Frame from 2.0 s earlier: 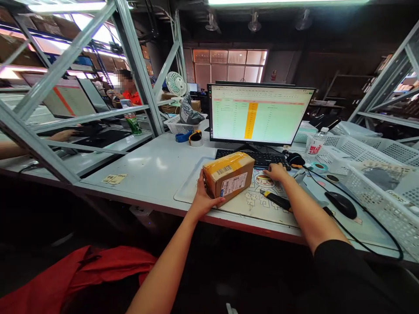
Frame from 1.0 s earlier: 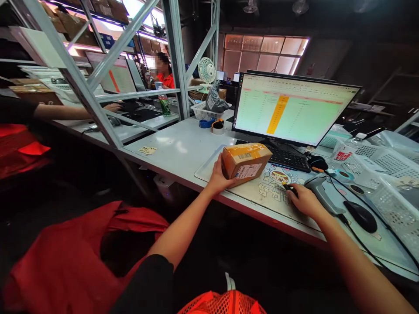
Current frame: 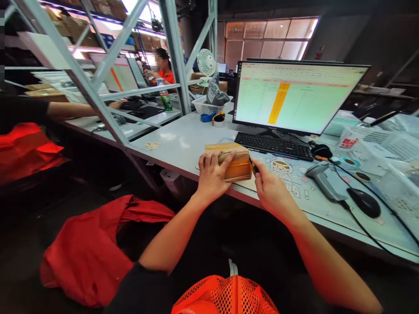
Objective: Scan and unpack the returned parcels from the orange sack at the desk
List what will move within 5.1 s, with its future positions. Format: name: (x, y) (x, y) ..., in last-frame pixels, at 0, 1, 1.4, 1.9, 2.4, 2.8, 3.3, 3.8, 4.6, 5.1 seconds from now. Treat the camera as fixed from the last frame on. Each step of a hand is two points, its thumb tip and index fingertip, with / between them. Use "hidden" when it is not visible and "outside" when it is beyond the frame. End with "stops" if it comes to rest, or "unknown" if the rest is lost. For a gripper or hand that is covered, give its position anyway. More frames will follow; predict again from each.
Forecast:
cardboard box with yellow tape: (230, 162) (231, 160) (238, 161) (243, 164) (243, 167) (242, 169) (243, 167) (243, 165) (244, 169) (242, 164)
black and yellow utility knife: (255, 169) (286, 185) (286, 166) (289, 172) (305, 166) (229, 144) (248, 151) (292, 178) (230, 148) (249, 159)
left hand: (231, 179)/(235, 152) (218, 173)/(202, 145) (225, 170)/(220, 148) (226, 176)/(221, 149) (223, 176)/(224, 152) (224, 175)/(225, 152) (224, 175)/(225, 151) (239, 167)/(231, 143) (246, 164)/(238, 160) (246, 165)/(240, 159)
right hand: (258, 175)/(252, 161) (279, 179)/(279, 167) (272, 148)/(273, 157) (270, 154)/(272, 164) (281, 146)/(284, 156) (227, 146)/(226, 145) (251, 151)/(251, 153) (287, 177)/(289, 178) (229, 148)/(230, 149) unknown

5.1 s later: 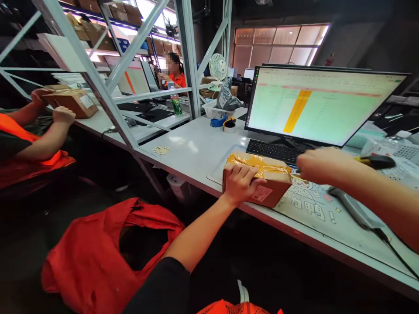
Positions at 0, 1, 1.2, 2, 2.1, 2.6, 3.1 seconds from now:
black and yellow utility knife: (266, 174) (296, 194) (296, 194) (296, 194) (296, 194) (296, 194) hidden
left hand: (264, 180)/(256, 173) (257, 165)/(255, 159) (253, 165)/(255, 160) (251, 166)/(250, 161) (250, 166)/(249, 161) (240, 162)/(245, 157) (245, 153)/(242, 157)

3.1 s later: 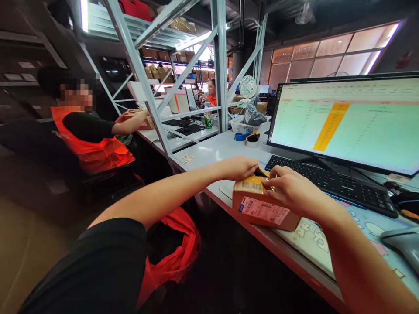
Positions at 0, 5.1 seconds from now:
left hand: (256, 168)/(254, 172) (247, 189)/(239, 172)

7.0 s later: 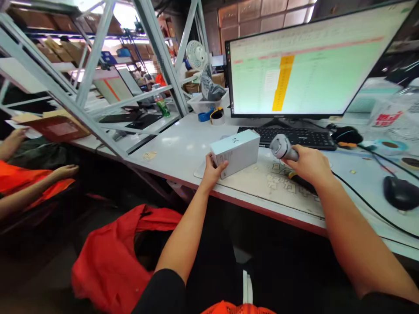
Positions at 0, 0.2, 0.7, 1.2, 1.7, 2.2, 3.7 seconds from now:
grey barcode scanner: (284, 148) (332, 148) (330, 167) (344, 171) stops
left hand: (227, 161)/(216, 154) (227, 162)/(217, 154) (228, 162)/(218, 153) (228, 162)/(217, 155) (228, 162)/(218, 155) (227, 162)/(218, 154) (219, 153)/(224, 159)
right hand: (285, 160)/(291, 154) (324, 159)/(335, 158) (322, 152)/(334, 139) (289, 145)/(296, 133) (299, 149)/(304, 141) (294, 150)/(298, 139) unknown

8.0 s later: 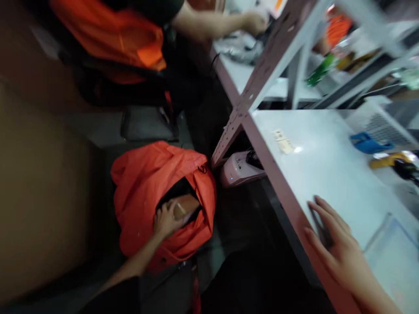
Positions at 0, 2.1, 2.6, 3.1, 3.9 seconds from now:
brown cardboard box with clear tape: (184, 208) hidden hidden outside hidden
right hand: (307, 228)/(308, 203) outside outside outside outside

